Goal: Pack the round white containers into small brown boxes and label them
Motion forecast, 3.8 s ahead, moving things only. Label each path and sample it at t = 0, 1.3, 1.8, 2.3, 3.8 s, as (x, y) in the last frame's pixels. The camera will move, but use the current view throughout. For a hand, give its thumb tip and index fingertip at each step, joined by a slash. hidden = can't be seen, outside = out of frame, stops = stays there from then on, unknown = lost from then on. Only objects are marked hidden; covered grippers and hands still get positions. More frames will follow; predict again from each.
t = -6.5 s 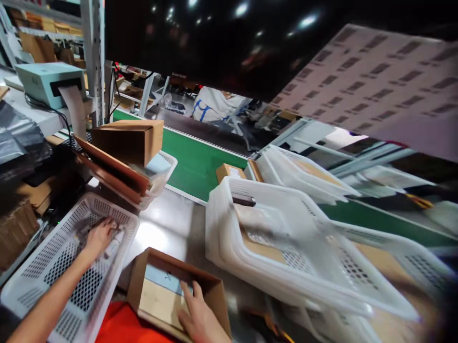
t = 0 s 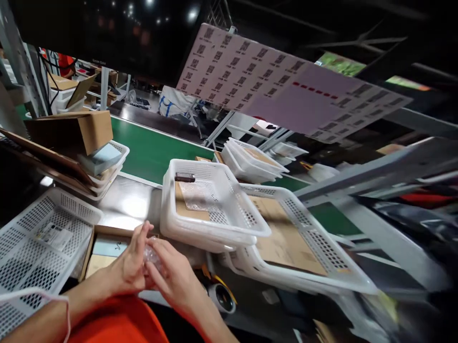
brown cardboard shipping box: (111, 257) (122, 252) (140, 264) (157, 276) (150, 284)
yellow tape dispenser: (218, 291) (218, 291) (218, 291) (216, 294) (167, 277)
left hand: (157, 273)/(145, 223) (117, 271)/(110, 262) unknown
right hand: (150, 260)/(141, 241) (135, 304)/(143, 261) (177, 267)/(177, 256) (235, 305)/(226, 291) (178, 295)/(162, 272)

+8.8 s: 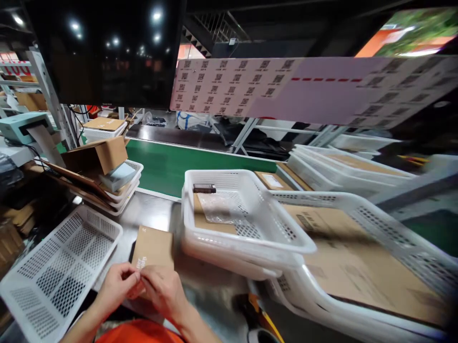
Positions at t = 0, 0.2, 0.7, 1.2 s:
printed shipping label: (140, 288) (138, 294) (144, 309) (154, 267)
left hand: (142, 270)/(142, 281) (142, 276)/(141, 285) (148, 296)/(141, 300) (99, 288)/(94, 298)
right hand: (143, 275)/(138, 277) (143, 280)/(140, 287) (142, 303)/(144, 302) (170, 253)/(170, 255)

